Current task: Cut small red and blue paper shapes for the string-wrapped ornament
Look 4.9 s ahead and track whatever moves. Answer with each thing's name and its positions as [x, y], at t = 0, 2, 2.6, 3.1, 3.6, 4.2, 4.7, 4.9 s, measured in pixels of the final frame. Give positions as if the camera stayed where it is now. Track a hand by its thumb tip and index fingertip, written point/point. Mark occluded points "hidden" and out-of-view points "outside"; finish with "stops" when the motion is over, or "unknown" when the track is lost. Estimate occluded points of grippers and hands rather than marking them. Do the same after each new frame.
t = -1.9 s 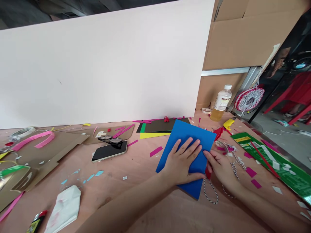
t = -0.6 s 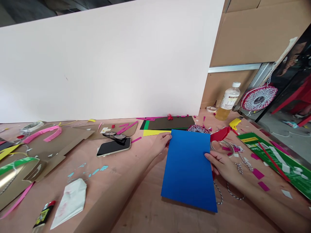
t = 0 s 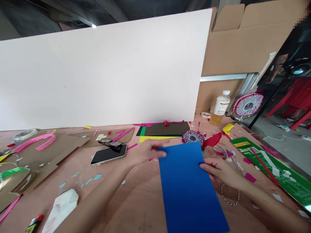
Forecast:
blue paper sheet: [189, 186] hidden hidden [141, 160] stops
pink-handled thread snips: hidden [194, 157] [204, 152] [198, 153] [208, 141] [209, 139] [215, 135] [215, 136]
small red paper piece: hidden [200, 160] [200, 160] [200, 160] [205, 159] [198, 143] [200, 145] [201, 146]
right hand: [200, 164]/[208, 172] [211, 157]/[208, 156] [205, 158]/[205, 156] [205, 157]/[205, 158] [202, 139]/[205, 145] [199, 147]/[202, 149] [203, 142]/[203, 145] [203, 143]/[204, 146]

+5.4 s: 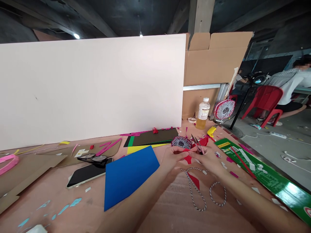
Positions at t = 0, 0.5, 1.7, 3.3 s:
pink-handled thread snips: [197, 144] [197, 145] [203, 140] [201, 141]
small red paper piece: [188, 158] [187, 158] [189, 154] [169, 151]
left hand: [190, 152]/[187, 152] [188, 152]/[185, 153] [188, 154]/[185, 147] [169, 149]/[169, 147]
right hand: [188, 152]/[190, 154] [188, 151]/[189, 154] [193, 146]/[194, 148] [192, 146]/[193, 151]

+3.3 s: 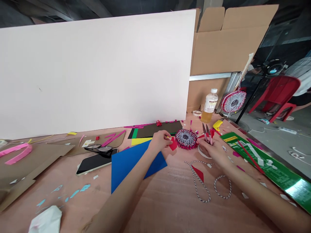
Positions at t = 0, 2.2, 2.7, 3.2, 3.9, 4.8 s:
blue paper sheet: [134, 164] hidden [139, 157] [144, 157] [150, 154] [143, 156]
pink-handled thread snips: [207, 134] [205, 146] [178, 173] [176, 181] [176, 192] [177, 193]
small red paper piece: [173, 144] hidden [178, 160] stops
right hand: [197, 139]/[198, 145] [191, 150]/[193, 157] [182, 180]/[179, 177] [177, 184]/[173, 188] [176, 194]/[175, 201] [177, 195]/[171, 204]

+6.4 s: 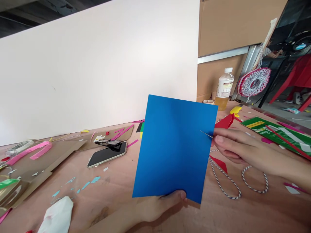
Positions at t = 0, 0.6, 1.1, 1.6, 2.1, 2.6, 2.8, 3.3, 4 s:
blue paper sheet: [175, 149] [171, 148] [167, 146] [170, 147] [176, 148] [152, 146] [155, 145] [159, 145] [160, 138]
pink-handled thread snips: [211, 137] [199, 173] [236, 113] [198, 168] [239, 114] [197, 173] [197, 175] [198, 177] [198, 178]
left hand: [185, 191]/[187, 185] [184, 188]/[187, 187] [182, 184]/[184, 186] [184, 187]/[189, 191] [186, 189]/[190, 196] [176, 173]/[167, 200] [177, 175]/[169, 200] [183, 178]/[178, 200] [182, 179]/[186, 196]
right hand: [214, 139]/[216, 149] [205, 172]/[203, 176] [233, 105]/[229, 121] [202, 168]/[202, 177] [237, 101]/[229, 117] [195, 170]/[205, 186] [195, 171]/[207, 188] [196, 176]/[211, 189] [196, 178]/[214, 192]

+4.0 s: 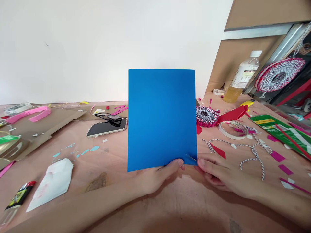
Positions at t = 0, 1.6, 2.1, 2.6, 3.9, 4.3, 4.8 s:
blue paper sheet: [162, 118] [166, 128] [159, 132] [166, 123] [164, 128] [169, 136] [177, 143]
pink-handled thread snips: [196, 161] [208, 163] [207, 162] [205, 153] [216, 162] [220, 160] [218, 162]
left hand: [180, 159]/[180, 174] [182, 164]/[186, 169] [187, 179]/[188, 185] [167, 139]/[164, 129] [164, 138]/[158, 128] [166, 142]/[164, 136] [171, 146]/[177, 144]
right hand: [195, 160]/[210, 174] [199, 151]/[209, 177] [199, 150]/[209, 176] [202, 148]/[216, 162] [201, 150]/[215, 165] [210, 146]/[215, 163] [208, 154]/[223, 174]

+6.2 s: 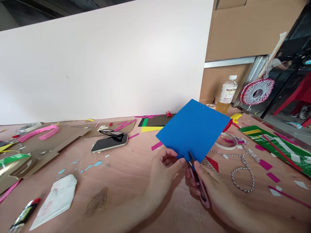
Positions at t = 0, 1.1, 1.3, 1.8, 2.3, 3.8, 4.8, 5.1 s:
blue paper sheet: [193, 131] [161, 136] [157, 135] [152, 140] [148, 139] [147, 145] [150, 146] [153, 147]
pink-handled thread snips: [198, 179] [207, 161] [210, 162] [210, 161] [211, 161] [212, 160] stops
left hand: [185, 159]/[175, 157] [167, 154]/[155, 138] [168, 155]/[154, 145] [165, 156]/[157, 149] [164, 160]/[157, 151] [172, 170]/[165, 160] [178, 170]/[172, 153] [178, 171]/[173, 154]
right hand: [193, 162]/[190, 180] [197, 153]/[203, 167] [200, 150]/[204, 164] [200, 152]/[208, 168] [201, 151]/[206, 166] [203, 147]/[210, 164] [204, 146]/[210, 162] [204, 146]/[204, 159]

